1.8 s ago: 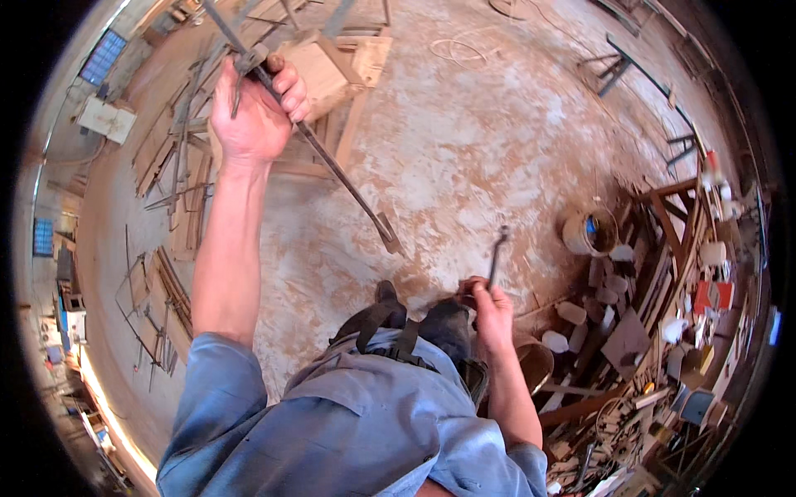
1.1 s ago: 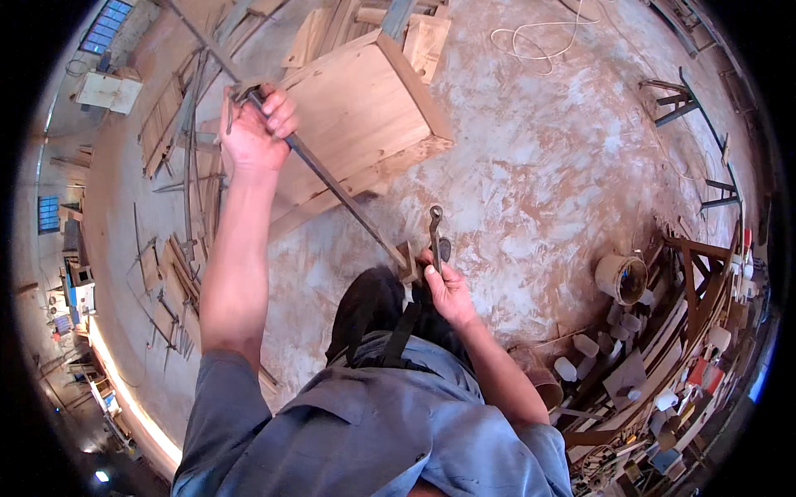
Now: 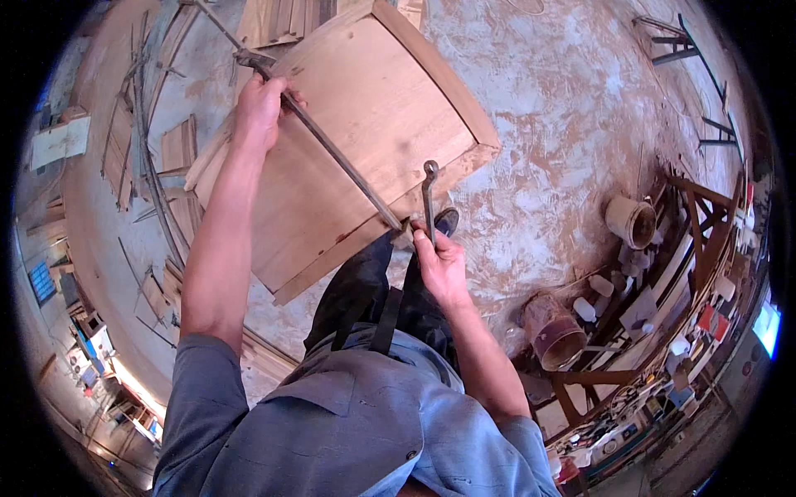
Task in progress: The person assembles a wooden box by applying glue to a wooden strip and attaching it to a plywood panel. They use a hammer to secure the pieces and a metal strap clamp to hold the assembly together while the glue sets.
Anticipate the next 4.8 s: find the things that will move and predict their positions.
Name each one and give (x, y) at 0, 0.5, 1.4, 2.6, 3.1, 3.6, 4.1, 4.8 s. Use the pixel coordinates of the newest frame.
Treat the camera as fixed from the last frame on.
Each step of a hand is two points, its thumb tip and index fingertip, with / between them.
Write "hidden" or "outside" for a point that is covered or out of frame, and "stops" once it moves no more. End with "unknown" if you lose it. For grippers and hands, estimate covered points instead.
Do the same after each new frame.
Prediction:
metal bar clamp: (317, 133) (316, 128) (330, 142) (334, 150) stops
offset ring wrench: (429, 209) (431, 210) (424, 207) (424, 298) (429, 261) (440, 256) (437, 279) (406, 280)
left hand: (282, 79)/(286, 79) (295, 87)/(277, 95) (312, 108)/(290, 105) (308, 106)/(290, 105) (304, 106)/(287, 106) (310, 108)/(292, 105) stops
right hand: (417, 235)/(412, 233) (417, 234)/(413, 232) (414, 232)/(412, 231) (443, 276)/(443, 257) (432, 271)/(436, 256) (427, 274)/(420, 271) (443, 264)/(424, 285) (412, 290)/(427, 284)

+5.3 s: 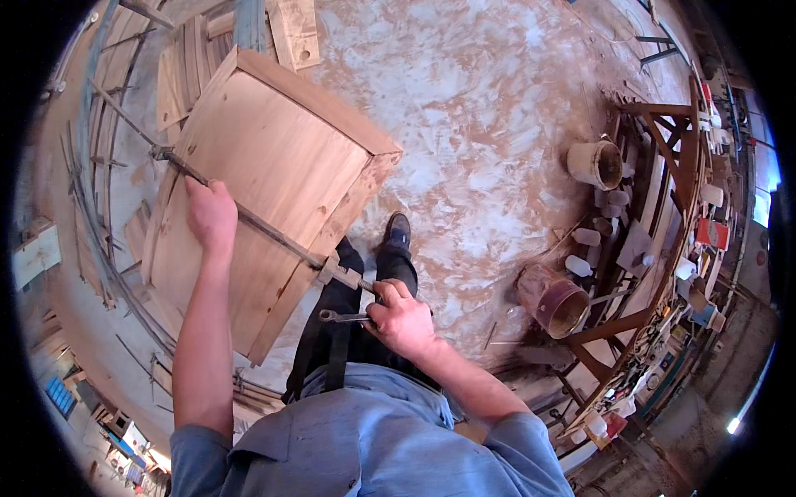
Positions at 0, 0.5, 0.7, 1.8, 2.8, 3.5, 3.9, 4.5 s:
metal bar clamp: (244, 212) (237, 220) (248, 227) (192, 152) (202, 220) stops
offset ring wrench: (353, 317) (379, 277) (382, 267) (349, 256) (246, 415) (384, 234) (365, 218) (407, 139)
long metal bar clamp: (90, 224) (90, 224) (94, 238) (118, 296) (159, 435) (286, 379) (277, 322) (273, 436)
left hand: (210, 180)/(188, 178) (209, 184)/(193, 181) (213, 190)/(194, 188) (166, 309)/(169, 309) (110, 427)/(125, 429) (257, 358)/(257, 353) (262, 336)/(265, 326) (290, 371)/(287, 363)
right hand: (368, 323)/(378, 313) (374, 291)/(382, 299) (376, 280)/(386, 298) (348, 270)/(363, 296) (254, 417)/(226, 407) (391, 211)/(379, 205) (375, 187)/(357, 186) (422, 170)/(420, 171)

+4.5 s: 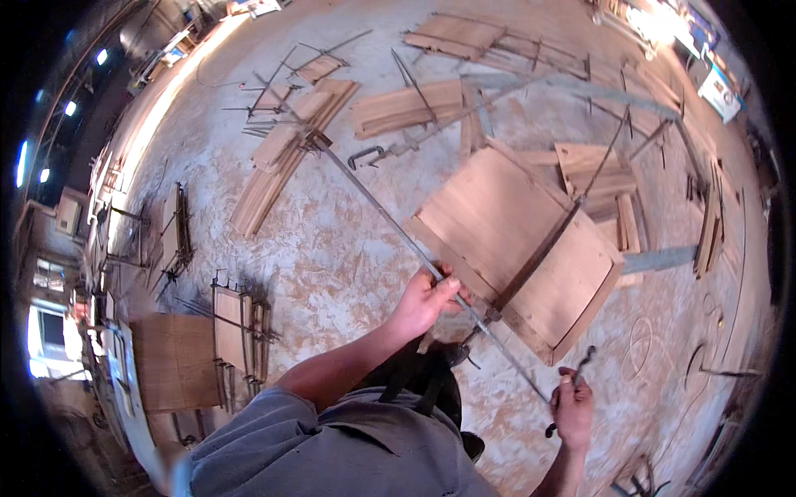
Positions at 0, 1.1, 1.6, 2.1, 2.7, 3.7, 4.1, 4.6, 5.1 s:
offset ring wrench: (578, 372) (318, 254) (299, 303) (361, 240) (328, 352) (389, 431) (441, 432) (471, 319) (463, 279)
long metal bar clamp: (417, 251) (280, 233) (287, 273) (282, 309) (354, 377) (405, 433) (459, 430) (496, 327) (495, 288)
left hand: (448, 277)/(450, 274) (310, 336)/(311, 341) (313, 339)/(316, 350) (283, 357)/(294, 364) (297, 260)/(325, 283) (300, 270)/(324, 242) (297, 259)/(332, 239) (335, 203)/(352, 199) (340, 179)/(356, 172)
right hand: (564, 380)/(557, 378) (319, 267)/(335, 273) (287, 295)/(288, 311) (355, 271)/(379, 274) (335, 355)/(352, 347) (394, 431)/(400, 432) (454, 431)/(459, 432) (478, 323)/(485, 326) (470, 285)/(475, 285)

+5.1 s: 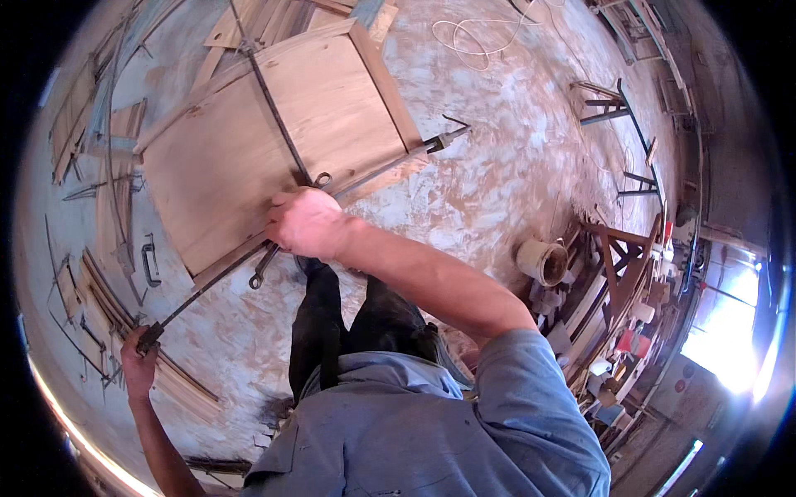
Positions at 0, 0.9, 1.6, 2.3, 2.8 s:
offset ring wrench: (274, 250) (289, 246) (273, 256) (276, 256) (289, 251)
long metal bar clamp: (292, 224) (237, 266) (294, 235) (284, 235) (246, 261)
left hand: (153, 350)/(147, 331) (196, 311)/(189, 294) (188, 313)/(179, 294) (191, 315)/(182, 295) (193, 317)/(191, 304)
right hand: (284, 242)/(286, 236) (296, 242)/(288, 232) (283, 247)/(283, 241) (287, 245)/(288, 237) (303, 247)/(284, 235)

